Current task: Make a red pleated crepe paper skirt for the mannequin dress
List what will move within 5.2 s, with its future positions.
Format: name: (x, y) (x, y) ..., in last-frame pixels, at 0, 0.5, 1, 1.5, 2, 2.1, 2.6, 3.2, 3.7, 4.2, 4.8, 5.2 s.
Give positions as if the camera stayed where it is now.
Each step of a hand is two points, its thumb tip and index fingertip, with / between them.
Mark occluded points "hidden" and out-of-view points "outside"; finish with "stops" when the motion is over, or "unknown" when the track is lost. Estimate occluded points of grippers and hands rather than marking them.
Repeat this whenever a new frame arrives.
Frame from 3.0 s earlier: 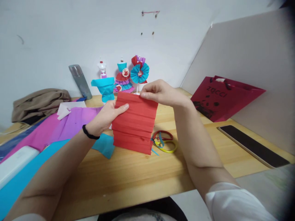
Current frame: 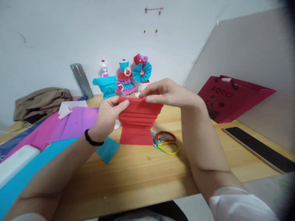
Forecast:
right hand: (143, 101)/(141, 100) (139, 105)/(142, 107) (140, 102)/(149, 107) (140, 100)/(146, 105) (140, 97)/(149, 103) (140, 97)/(148, 102) (137, 102)/(141, 106) (136, 103)/(146, 106) (137, 96)/(151, 102) (136, 102)/(149, 105) (138, 103)/(149, 105) (135, 101)/(148, 104)

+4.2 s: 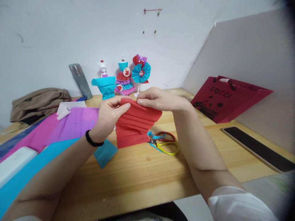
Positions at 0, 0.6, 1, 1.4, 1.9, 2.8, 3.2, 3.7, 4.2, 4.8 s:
red pleated crepe paper sheet: (136, 121) (135, 122) (135, 122) (135, 122) (135, 122) (138, 122) (136, 128) (135, 129) (134, 130) (133, 131)
small mannequin with teal paper top: (106, 87) (106, 87) (106, 87) (106, 87) (106, 87) (106, 87) (109, 95) (91, 78) (109, 91) (106, 90)
left hand: (133, 104)/(133, 100) (134, 104)/(133, 103) (132, 101)/(132, 106) (131, 100)/(127, 106) (137, 104)/(131, 98) (101, 111)/(98, 112) (118, 121)/(115, 119) (107, 105)/(100, 109) (119, 115)/(112, 117) (114, 111)/(111, 114)
right hand: (135, 102)/(149, 106) (137, 104)/(148, 105) (135, 102)/(148, 105) (136, 103)/(148, 105) (136, 104)/(147, 108) (151, 109)/(163, 112) (147, 117)/(156, 117) (146, 118)/(153, 119) (144, 118)/(151, 119) (143, 119)/(150, 120)

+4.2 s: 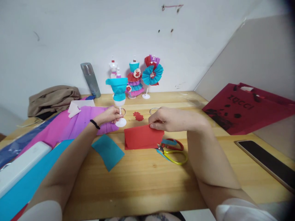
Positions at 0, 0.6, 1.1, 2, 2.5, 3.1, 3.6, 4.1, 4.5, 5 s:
red pleated crepe paper sheet: (144, 137) (142, 138) (142, 136) (134, 123) (135, 129) (135, 129) (132, 128) (129, 126) (126, 118) (125, 115)
scissors with red and yellow handles: (167, 150) (167, 150) (167, 150) (167, 150) (167, 150) (167, 150) (167, 150) (163, 148) (165, 142) (168, 132)
left hand: (127, 118)/(120, 120) (122, 113)/(119, 116) (116, 119)/(112, 119) (132, 109)/(131, 107) (139, 119)/(138, 117) (138, 121)/(137, 120) (134, 119)/(133, 118) (131, 117)/(130, 116) (126, 111)/(126, 107) (124, 107)/(123, 105)
right hand: (155, 126)/(163, 128) (153, 127)/(161, 129) (153, 124)/(160, 127) (148, 112)/(157, 118) (136, 112)/(143, 116) (134, 110)/(139, 113) (152, 121)/(154, 123) (171, 150)/(166, 148) unknown

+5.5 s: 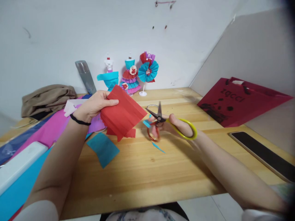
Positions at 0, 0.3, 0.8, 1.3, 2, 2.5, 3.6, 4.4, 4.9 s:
scissors with red and yellow handles: (165, 124) (164, 127) (168, 129) (166, 129) (157, 122) (160, 123) (157, 125) (156, 125) (156, 127)
left hand: (123, 103)/(121, 101) (123, 104)/(121, 102) (123, 102)/(121, 101) (126, 104)/(124, 104) (119, 98)/(117, 96) (120, 100)/(118, 98) (124, 107)/(123, 104) stops
right hand: (171, 114)/(150, 122) (167, 115)/(148, 125) (173, 120)/(150, 127) (167, 122)/(147, 128) (157, 108)/(144, 126) (157, 113)/(149, 129) (155, 117)/(146, 131) (154, 117)/(146, 132) (153, 119)/(146, 133)

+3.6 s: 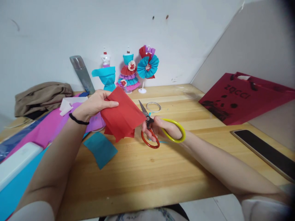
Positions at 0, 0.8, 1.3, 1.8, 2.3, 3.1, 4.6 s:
red pleated crepe paper sheet: (122, 113) (122, 114) (121, 113) (122, 113) (123, 115) (127, 117) (129, 122)
left hand: (121, 105)/(120, 103) (121, 106)/(120, 103) (120, 105)/(121, 101) (122, 106)/(121, 102) (124, 108)/(123, 105) (127, 110)/(127, 107) (130, 113)/(128, 112)
right hand: (154, 116)/(145, 131) (152, 116)/(145, 131) (152, 118)/(145, 133) (154, 117)/(145, 132) (156, 116)/(146, 130) (153, 114)/(147, 128) (150, 116)/(154, 134)

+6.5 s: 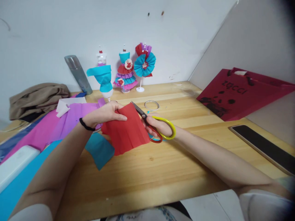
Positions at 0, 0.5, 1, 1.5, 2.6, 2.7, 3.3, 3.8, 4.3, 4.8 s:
red pleated crepe paper sheet: (126, 129) (102, 113) (110, 97) (126, 99) (113, 115) (112, 118) (115, 126) (119, 112) (109, 100) (113, 107)
red crepe paper offcut: hidden hidden hidden hidden (161, 100) (160, 107) (154, 132) stops
scissors with red and yellow handles: (151, 123) (150, 133) (140, 153) stops
left hand: (129, 120)/(128, 121) (103, 100)/(100, 97) (99, 82)/(97, 75) (112, 79)/(110, 78) (115, 97)/(105, 101) (116, 102)/(110, 106) (123, 113)/(120, 118) (109, 109)/(106, 110) (100, 96)/(97, 96) (102, 98)/(98, 98)
right hand: (146, 115)/(145, 127) (139, 141)/(148, 140) (141, 157)/(130, 145) (131, 135)/(130, 136) (175, 93)/(172, 100) (172, 99)/(170, 107) (129, 121)/(119, 90) (124, 96)/(124, 94) (118, 88)/(124, 90) (120, 89)/(124, 90)

